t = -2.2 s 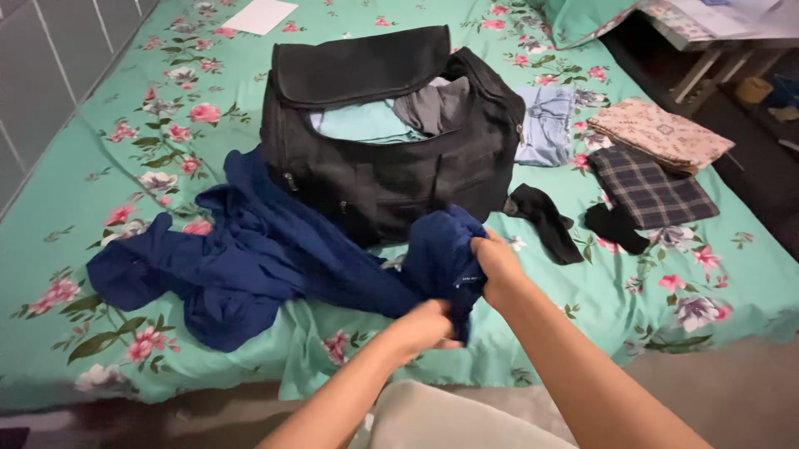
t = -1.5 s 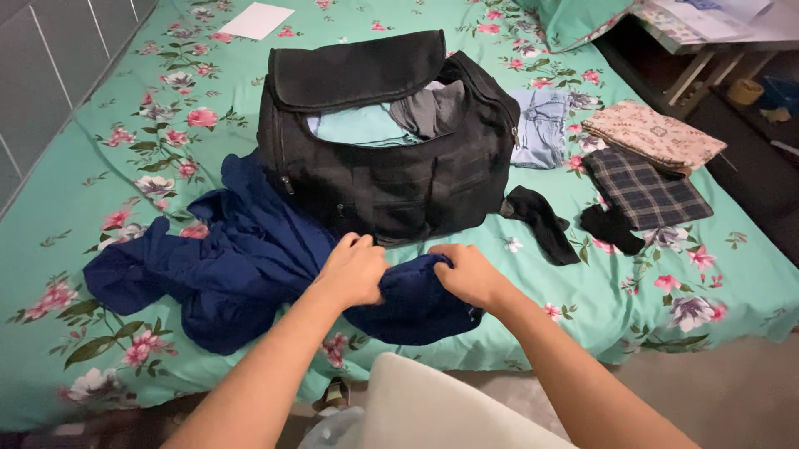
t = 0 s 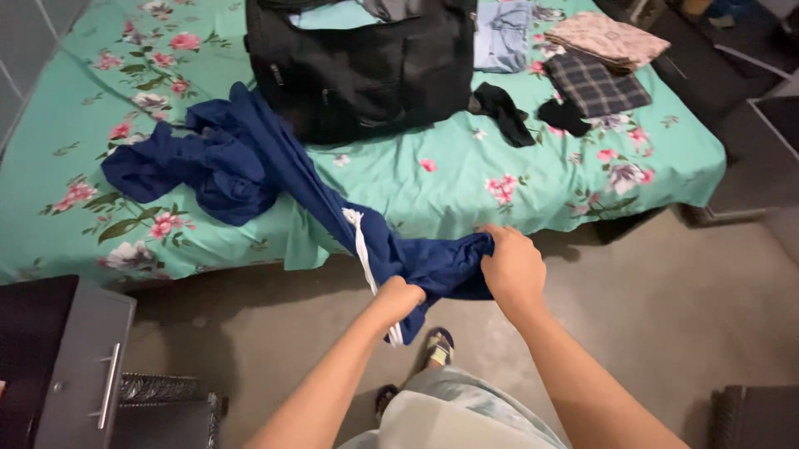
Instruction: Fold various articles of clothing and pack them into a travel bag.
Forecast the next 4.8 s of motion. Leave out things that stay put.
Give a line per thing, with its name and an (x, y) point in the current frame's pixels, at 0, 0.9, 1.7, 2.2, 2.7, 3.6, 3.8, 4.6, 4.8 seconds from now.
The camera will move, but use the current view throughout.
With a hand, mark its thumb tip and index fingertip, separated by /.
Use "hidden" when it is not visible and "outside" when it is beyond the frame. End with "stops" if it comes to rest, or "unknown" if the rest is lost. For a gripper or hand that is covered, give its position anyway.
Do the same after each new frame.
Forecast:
navy blue drawstring trousers: (381, 249) (486, 261) (602, 286) (639, 307) outside (657, 290) (600, 261) (440, 144) (424, 108)
left hand: (417, 298)/(410, 302) (543, 313)/(540, 321) (700, 321)/(699, 326) (757, 334)/(755, 335) (794, 291)/(774, 278) (557, 209)/(566, 177) (507, 186)/(517, 151) (327, 46)/(326, 36) (320, 11)/outside
right hand: (493, 257)/(486, 229) (659, 296)/(644, 267) outside outside outside (736, 248)/(728, 207) (686, 209)/(683, 168) (529, 38)/(526, 23) (505, 7)/outside

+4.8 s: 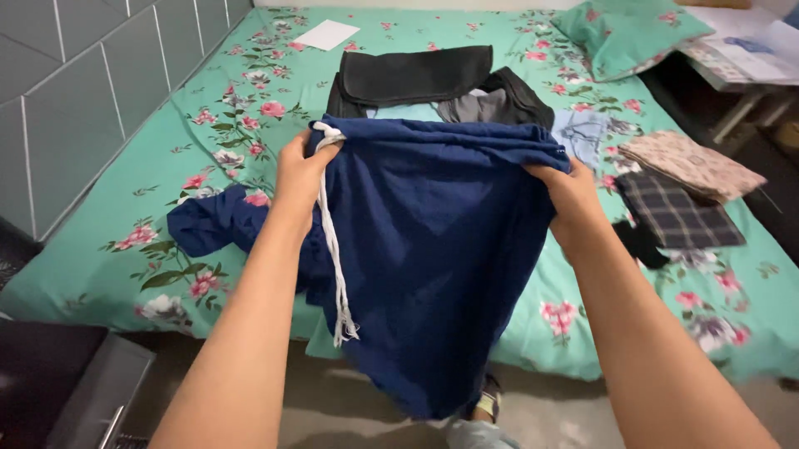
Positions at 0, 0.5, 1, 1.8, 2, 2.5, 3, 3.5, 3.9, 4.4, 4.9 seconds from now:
navy blue drawstring trousers: (427, 249) (436, 181) (427, 175) (430, 189) (423, 182) (416, 204) (464, 227) (546, 299) (543, 322) (523, 414) (522, 424)
left hand: (339, 148)/(339, 135) (352, 86)/(350, 80) (376, 94)/(359, 95) (439, 128)/(432, 112) (401, 134)/(396, 120) (397, 158)/(408, 158) (452, 167)/(446, 153) (545, 300)/(505, 247) (485, 314)/(450, 328) (458, 347)/(514, 350) (432, 334)/(483, 323)
right hand: (527, 167)/(526, 156) (501, 97)/(498, 98) (458, 110)/(473, 119) (434, 103)/(437, 113) (437, 117)/(437, 118) (459, 136)/(451, 139) (528, 161)/(518, 159) (620, 227)/(590, 211) (626, 266)/(596, 249) (596, 373)/(561, 374) outside

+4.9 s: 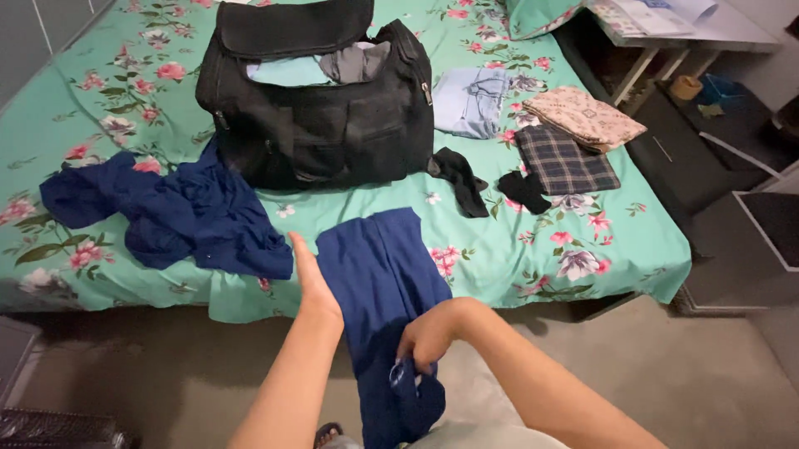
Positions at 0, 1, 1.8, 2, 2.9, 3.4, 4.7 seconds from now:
navy blue drawstring trousers: (385, 306) (410, 287) (411, 295) (411, 304) (419, 303) (430, 281) (423, 278)
left hand: (291, 230)/(350, 224) (379, 223)/(402, 232) (365, 226)/(392, 236) (355, 221)/(384, 230) (352, 202)/(429, 220) (372, 207)/(408, 216) (358, 271)/(388, 278)
right hand: (430, 371)/(411, 374) (459, 208)/(455, 237) (464, 246)/(431, 273) (450, 266)/(431, 278) (441, 272)/(427, 284) (497, 236)/(469, 229) (487, 287)/(468, 283)

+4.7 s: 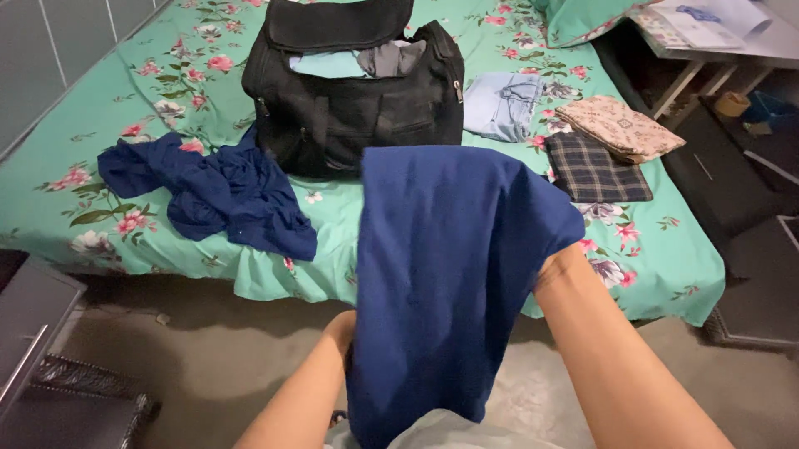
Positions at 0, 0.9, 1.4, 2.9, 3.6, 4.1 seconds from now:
navy blue drawstring trousers: (443, 274) (427, 291) (425, 274) (412, 318) (422, 299) (397, 265)
left hand: (381, 260)/(409, 271) (352, 249)/(400, 241) (381, 262)/(395, 272) (388, 208)/(377, 220) (356, 220)/(348, 229) (368, 244)/(409, 238)
right hand: (506, 290)/(487, 285) (489, 260)/(471, 257) (488, 260)/(472, 257) (433, 292)/(431, 266) (438, 260)/(441, 260) (400, 227)/(406, 241)

